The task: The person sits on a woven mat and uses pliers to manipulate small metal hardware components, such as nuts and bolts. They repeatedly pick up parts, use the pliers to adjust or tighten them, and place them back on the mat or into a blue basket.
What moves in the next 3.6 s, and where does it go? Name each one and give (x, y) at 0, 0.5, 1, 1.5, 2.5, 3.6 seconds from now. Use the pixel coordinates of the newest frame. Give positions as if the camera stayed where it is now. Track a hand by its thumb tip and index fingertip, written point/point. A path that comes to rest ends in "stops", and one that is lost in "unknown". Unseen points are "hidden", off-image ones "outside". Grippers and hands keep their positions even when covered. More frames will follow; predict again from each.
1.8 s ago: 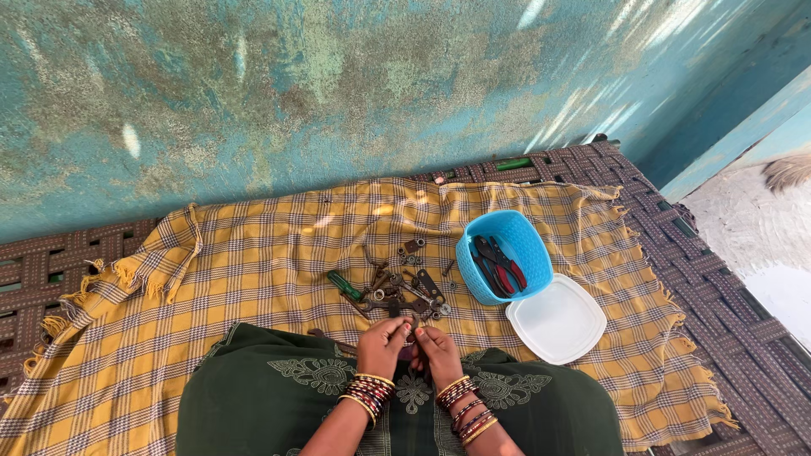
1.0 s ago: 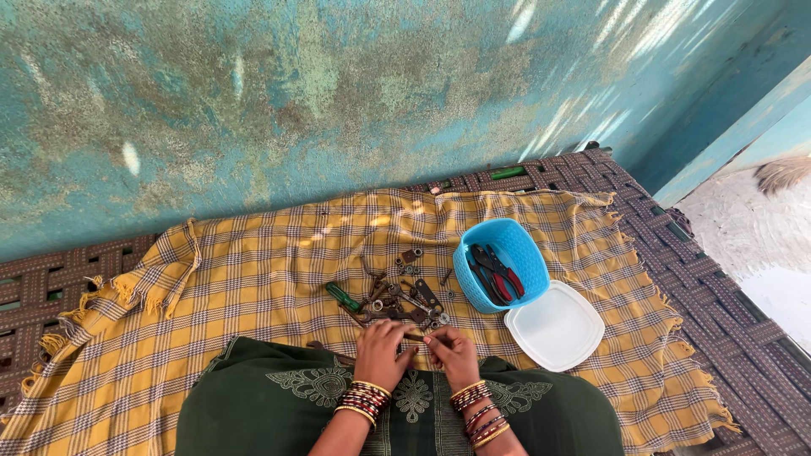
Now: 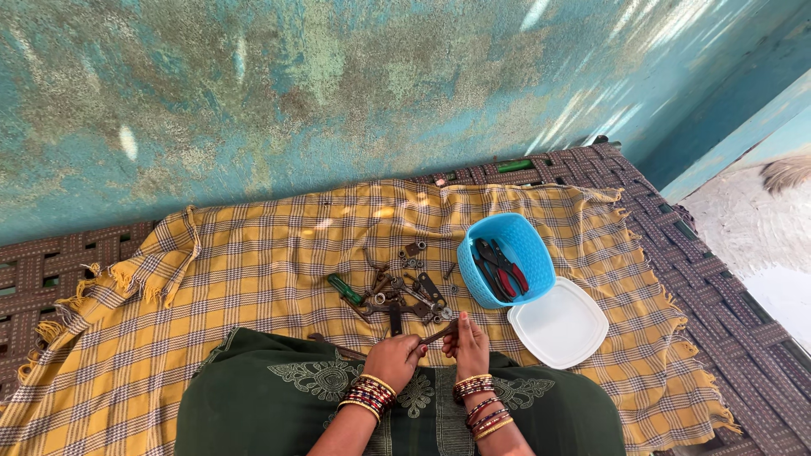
long flat rusty metal tool: (436, 336) (434, 339) (429, 333) (428, 333) (420, 328) (439, 342)
left hand: (425, 348)/(413, 354) (423, 349)/(413, 361) (418, 343)/(416, 354) (418, 343)/(418, 357) (391, 323)/(421, 342) (428, 357)/(419, 357)
right hand: (465, 314)/(454, 331) (453, 322)/(448, 332) (451, 324)/(447, 315) (452, 322)/(446, 317) (407, 354)/(436, 304) (475, 317)/(458, 324)

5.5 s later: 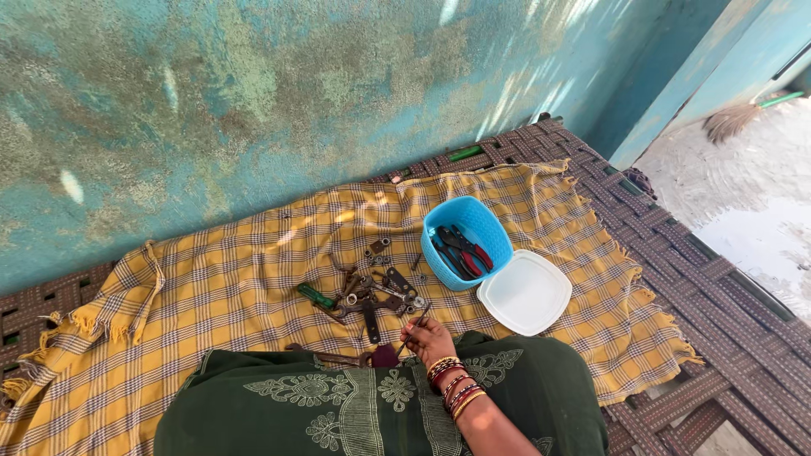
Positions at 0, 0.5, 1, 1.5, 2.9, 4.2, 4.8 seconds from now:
left hand: outside (407, 344)/(408, 327) (386, 334)/(393, 350) (382, 333)/(381, 351) (401, 350)/(395, 371) (385, 341)/(397, 350) (401, 351)/(406, 340)
right hand: (411, 324)/(412, 322) (412, 322)/(406, 308) (396, 335)/(404, 302) (397, 328)/(400, 318) (447, 312)/(437, 318) (446, 312)/(438, 313) (425, 308)/(428, 293)

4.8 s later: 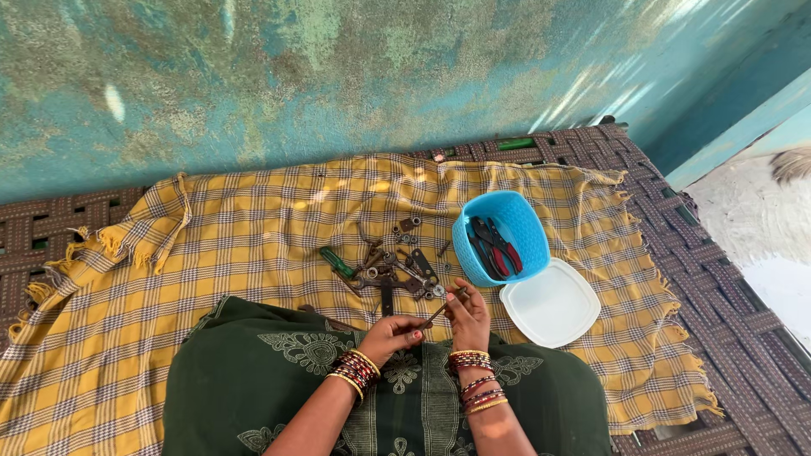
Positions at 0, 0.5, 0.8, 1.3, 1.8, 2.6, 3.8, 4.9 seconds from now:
long flat rusty metal tool: (440, 310) (434, 295) (430, 297) (423, 296) (407, 306) (406, 308) (420, 318) (426, 309)
left hand: (420, 333)/(426, 323) (413, 323)/(421, 317) (412, 322)/(418, 316) (414, 325)/(416, 319) (398, 315)/(408, 321) (397, 307)/(407, 317) (412, 318)/(409, 337) (411, 320)/(400, 324)
right hand: (452, 295)/(457, 280) (420, 311)/(460, 271) (418, 311)/(454, 271) (416, 316)/(437, 276) (401, 331)/(418, 285) (393, 332)/(416, 287) (435, 301)/(443, 285) (449, 294)/(443, 294)

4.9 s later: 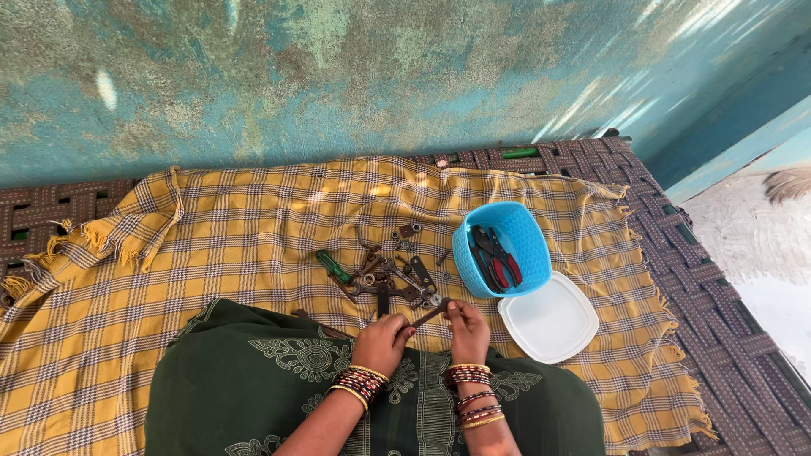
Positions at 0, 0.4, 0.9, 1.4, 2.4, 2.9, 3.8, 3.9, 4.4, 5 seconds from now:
long flat rusty metal tool: (428, 317) (426, 319) (419, 311) (408, 316) (394, 314) (414, 309) (414, 306) (416, 304) (415, 315) (413, 323)
left hand: (414, 329)/(402, 332) (417, 333)/(403, 333) (407, 328)/(404, 325) (406, 336)/(400, 338) (399, 316)/(387, 306) (388, 304)/(387, 307) (384, 306)/(382, 310) (391, 307)/(385, 304) (399, 321)/(386, 323) (406, 319)/(396, 336)
right hand: (452, 303)/(446, 301) (443, 307)/(447, 299) (408, 326)/(435, 290) (400, 366)/(417, 297) (397, 338)/(398, 314) (445, 312)/(447, 308) (437, 313)/(445, 312) (440, 312)/(447, 311) (440, 313)/(448, 311) (420, 326)/(422, 307)

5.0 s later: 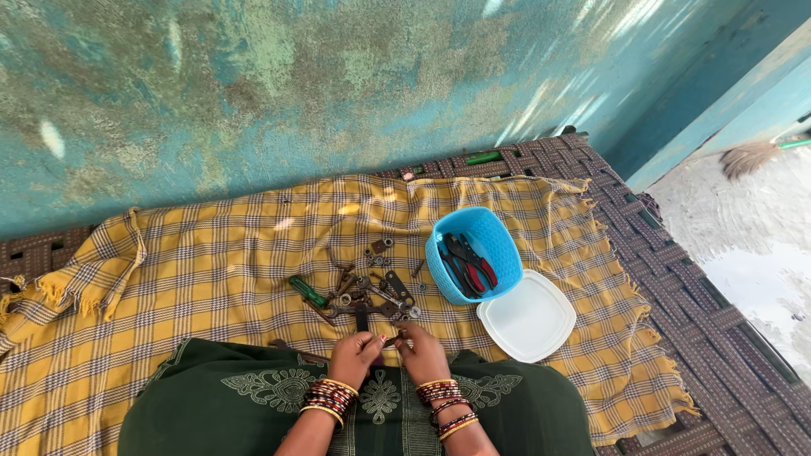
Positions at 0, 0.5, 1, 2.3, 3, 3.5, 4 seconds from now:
long flat rusty metal tool: (390, 341) (373, 345) (393, 302) hidden hidden hidden hidden
left hand: (382, 337)/(375, 355) (353, 320)/(358, 333) (343, 310)/(368, 334) (366, 325)/(369, 338) (364, 317)/(373, 339) (358, 321)/(373, 340) (369, 332)/(376, 345)
right hand: (397, 342)/(397, 323) (381, 355)/(381, 345) (414, 312)/(407, 304) (455, 275)/(452, 273) (452, 254)/(453, 249) (395, 322)/(385, 307) (399, 329)/(398, 324)

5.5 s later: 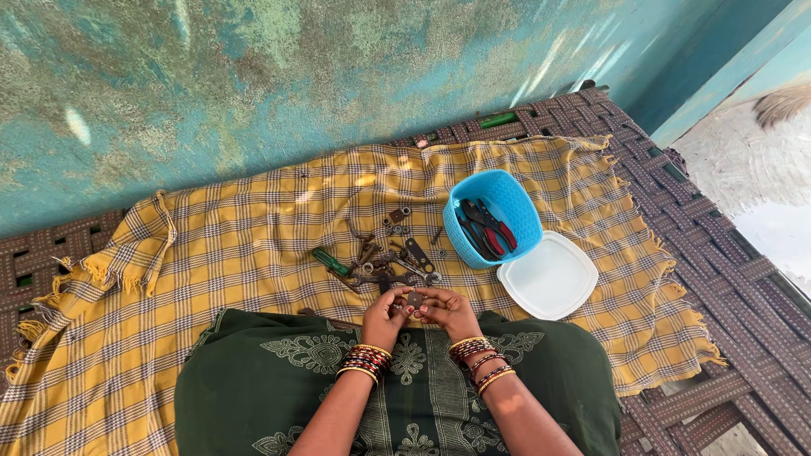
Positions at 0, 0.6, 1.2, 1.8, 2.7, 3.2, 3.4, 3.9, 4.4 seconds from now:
right hand: (424, 308)/(417, 291) (430, 297)/(424, 298) (431, 295)/(426, 299) (420, 304)/(416, 303) (421, 308)/(412, 299) (425, 301)/(418, 299) (424, 298)/(420, 304) (413, 307)/(413, 312) (417, 310)/(408, 303)

